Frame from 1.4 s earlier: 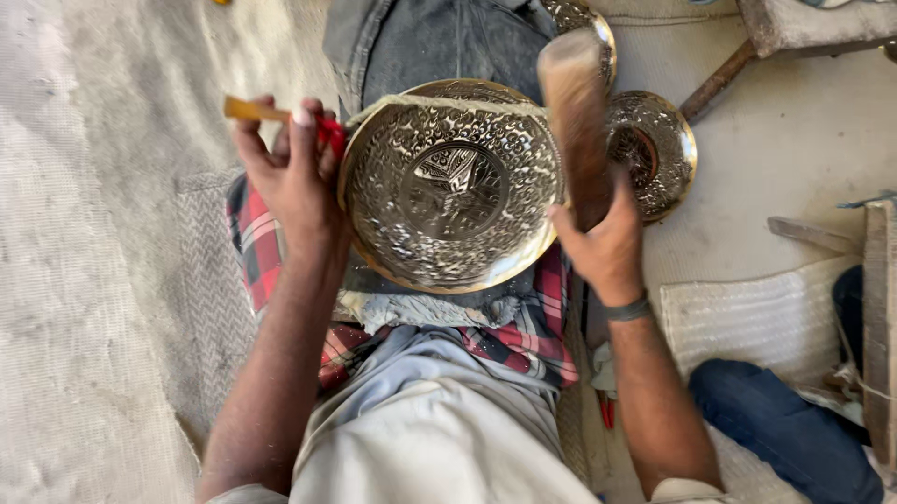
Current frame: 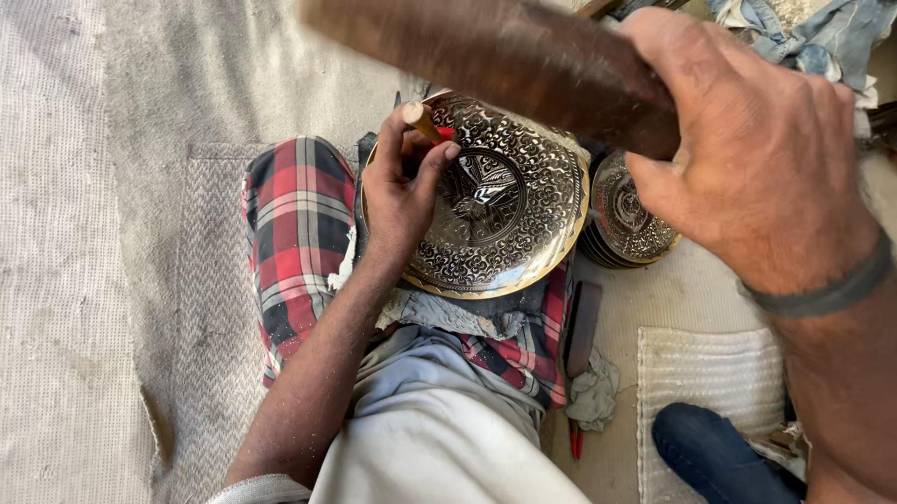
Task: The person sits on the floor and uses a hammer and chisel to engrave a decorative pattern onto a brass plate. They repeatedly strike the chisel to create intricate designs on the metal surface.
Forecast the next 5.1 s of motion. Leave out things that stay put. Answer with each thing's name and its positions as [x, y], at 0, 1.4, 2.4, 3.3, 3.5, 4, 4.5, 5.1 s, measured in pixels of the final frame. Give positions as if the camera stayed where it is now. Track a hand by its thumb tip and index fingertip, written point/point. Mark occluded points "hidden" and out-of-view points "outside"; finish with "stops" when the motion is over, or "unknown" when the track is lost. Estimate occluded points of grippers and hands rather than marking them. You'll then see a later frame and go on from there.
chisel with yellow and red handle: [430, 127] [446, 155] hidden hidden hidden [335, 145] [258, 158] [361, 77]
wooden mallet stick: [540, 73] [581, 121] [616, 147] [593, 152] [598, 156] [641, 137] [553, 375] hidden
large engraved brass plate: [475, 196] [475, 196] [475, 196] [475, 196] [475, 196] [475, 196] [475, 196] [492, 204]
left hand: [447, 150]/[417, 113] [456, 157]/[433, 131] [460, 164]/[438, 151] [466, 177]/[457, 166] [477, 181]/[462, 168] [362, 152]/[325, 131] [278, 159]/[243, 140] [383, 88]/[351, 68]
right hand: [640, 128]/[613, 54] [660, 146]/[626, 70] [617, 137]/[593, 57] [659, 174]/[623, 101] [663, 176]/[632, 105] [652, 212]/[687, 141] [548, 360]/[561, 343] [528, 283]/[525, 283]

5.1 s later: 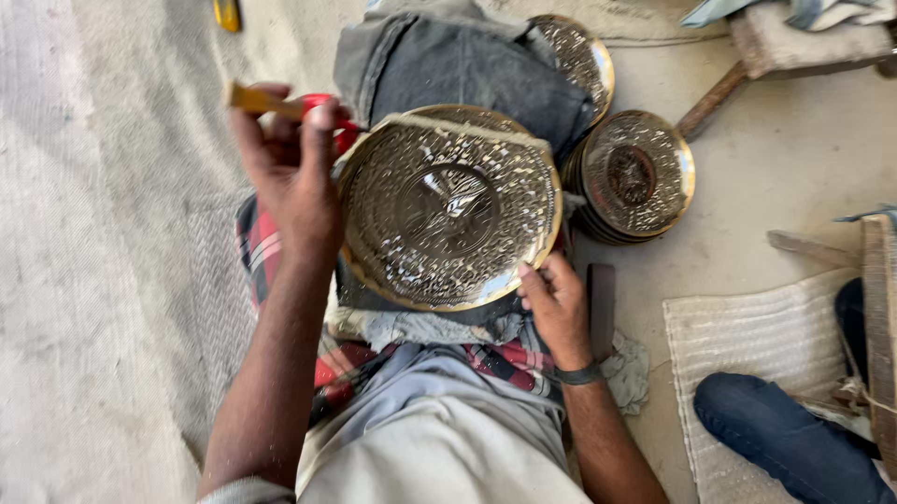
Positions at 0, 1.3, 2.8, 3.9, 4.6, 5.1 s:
chisel with yellow and red handle: [292, 109] [431, 172] [473, 167] [478, 168] [479, 171] [461, 162]
wooden mallet stick: hidden hidden [672, 139] [613, 168] [622, 176] [604, 168]
left hand: [315, 115]/[281, 101] [450, 196]/[425, 145] [478, 194]/[478, 133] [480, 194]/[482, 134] [479, 196]/[487, 139] [471, 187]/[461, 132]
right hand: [521, 274]/[519, 273] [550, 357]/[559, 349] [651, 214]/[703, 123] [659, 231]/[678, 144] [654, 240]/[682, 163] [634, 244]/[658, 156]

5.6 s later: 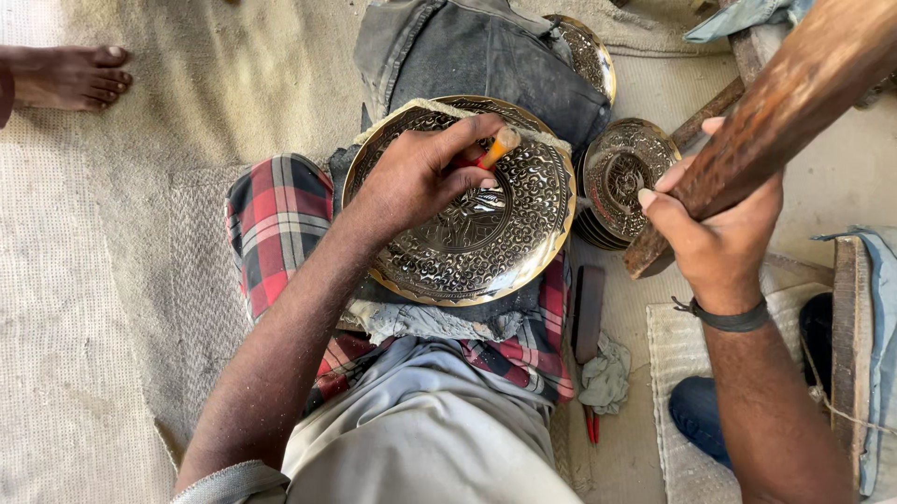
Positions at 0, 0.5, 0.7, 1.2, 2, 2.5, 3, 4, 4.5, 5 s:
chisel with yellow and red handle: [493, 153] [489, 149] [489, 148] [491, 142] [490, 144] [490, 143] [494, 139] [494, 136] [486, 137] [484, 131]
wooden mallet stick: [764, 133] [676, 110] [731, 115] [711, 105] [614, 136] [615, 133] [617, 130] [612, 136] [610, 162] [657, 106]
left hand: [491, 182]/[502, 124] [489, 178]/[499, 120] [490, 178]/[499, 119] [490, 177]/[499, 117] [493, 171]/[503, 111] [493, 169]/[507, 106] [496, 168]/[510, 103] [494, 167]/[509, 105] [489, 165]/[504, 106] [488, 158]/[494, 96]
right hand: [647, 188]/[693, 141] [640, 207]/[669, 149] [648, 190]/[679, 138] [646, 204]/[674, 146] [658, 201]/[687, 143] [655, 196]/[680, 134] [659, 192]/[688, 134] [649, 191]/[687, 134] [644, 220]/[674, 160] [649, 186]/[684, 138]

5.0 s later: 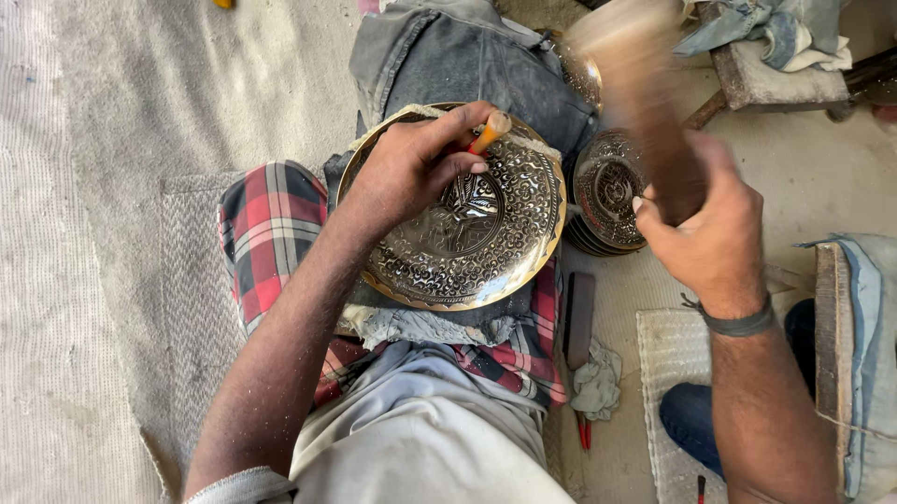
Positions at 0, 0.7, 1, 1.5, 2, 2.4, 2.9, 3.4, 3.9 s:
chisel with yellow and red handle: [485, 139] [484, 138] [481, 134] [458, 134] [299, 116] [466, 180] [490, 181] stops
wooden mallet stick: [652, 119] [615, 162] [612, 140] [596, 162] [600, 187] [628, 254] [745, 199] [722, 163] [712, 150]
left hand: [488, 166]/[496, 105] [485, 163]/[496, 103] [480, 164]/[493, 101] [456, 154]/[459, 111] [315, 118]/[262, 82] [466, 208]/[465, 153] [487, 210]/[499, 155] stops
right hand: [643, 196]/[678, 151] [640, 214]/[673, 144] [638, 214]/[664, 150] [593, 230]/[636, 172] [552, 253]/[585, 222] [549, 291]/[590, 265] [630, 238]/[667, 210] [634, 226]/[667, 190] [635, 229]/[656, 185]

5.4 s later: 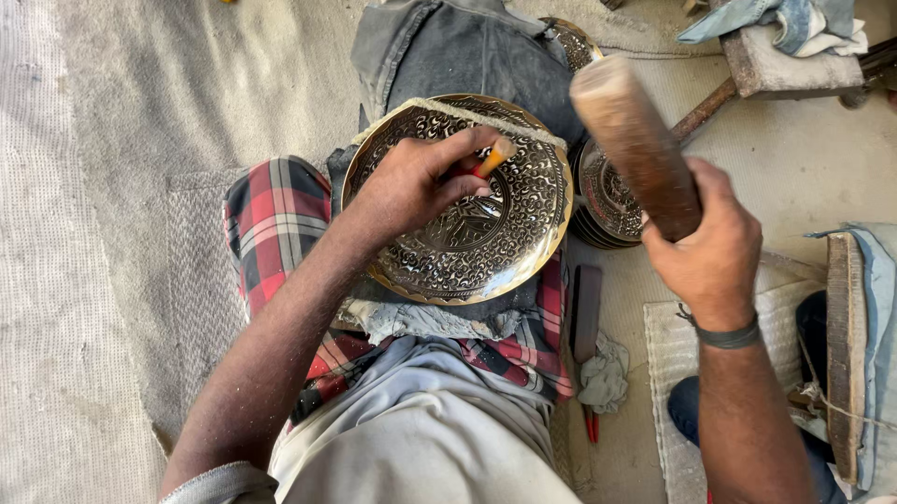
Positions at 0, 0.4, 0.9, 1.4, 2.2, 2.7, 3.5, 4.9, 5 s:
chisel with yellow and red handle: [491, 161] [495, 156] [496, 156] [494, 164] [465, 144] [466, 145] [475, 140] [465, 158] [415, 152]
wooden mallet stick: [642, 151] [754, 143] [688, 130] [617, 178] [606, 159] [623, 144] [647, 112] [600, 171] [626, 163]
left hand: [487, 191]/[497, 136] [488, 189]/[500, 136] [490, 189]/[505, 135] [493, 188]/[508, 132] [470, 170]/[461, 113] [471, 167]/[462, 110] [478, 173]/[473, 114] [465, 178]/[460, 128] [428, 179]/[419, 144]
right hand: [646, 210]/[685, 153] [645, 199]/[675, 164] [641, 224]/[666, 170] [641, 224]/[671, 167] [641, 213]/[659, 154] [660, 159]/[666, 105] [646, 195]/[661, 126] [640, 219]/[663, 155] [617, 234]/[653, 185]

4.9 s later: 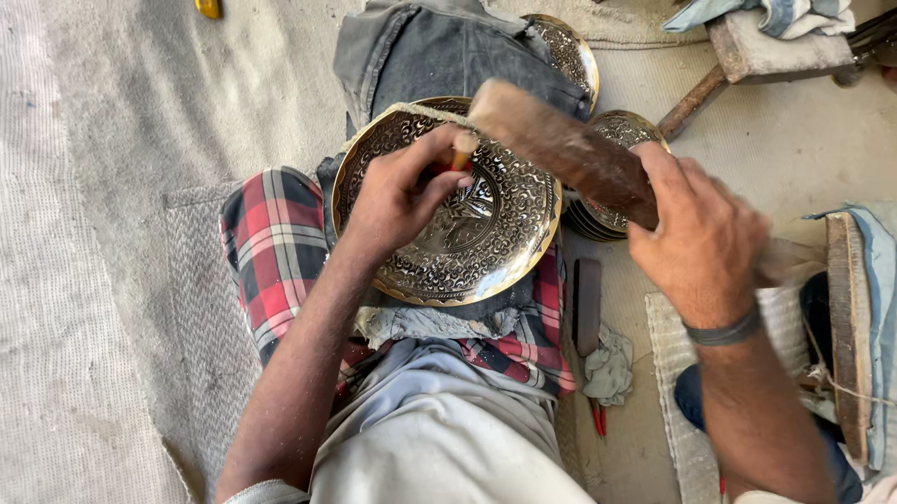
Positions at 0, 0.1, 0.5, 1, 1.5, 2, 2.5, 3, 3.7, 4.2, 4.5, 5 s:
chisel with yellow and red handle: [460, 157] [410, 152] [224, 210] [253, 173] [339, 141] [448, 134] [446, 135] [447, 129] [450, 132] [451, 138] [452, 131] [458, 128]
wooden mallet stick: [596, 165] [622, 156] [563, 327] hidden hidden hidden [633, 115] [587, 74] [646, 61] [580, 108] [580, 102] [564, 93]
left hand: [461, 177]/[454, 127] [424, 179]/[413, 144] [231, 208]/[205, 194] [256, 168]/[233, 157] [366, 153]/[319, 116] [466, 164]/[439, 109] [463, 161]/[439, 109] [465, 156]/[438, 103] [465, 159]/[442, 108] [468, 157]/[441, 105] [466, 153]/[441, 100] [471, 156]/[451, 105]
right hand: [638, 212]/[658, 147] [615, 228]/[649, 178] [566, 317]/[578, 302] [534, 179]/[543, 184] [569, 256]/[564, 253] [557, 339]/[569, 326] [661, 207]/[726, 134] [658, 167]/[641, 70] [631, 173]/[688, 51] [653, 118]/[640, 71] [648, 118]/[647, 67] [646, 118]/[658, 46]

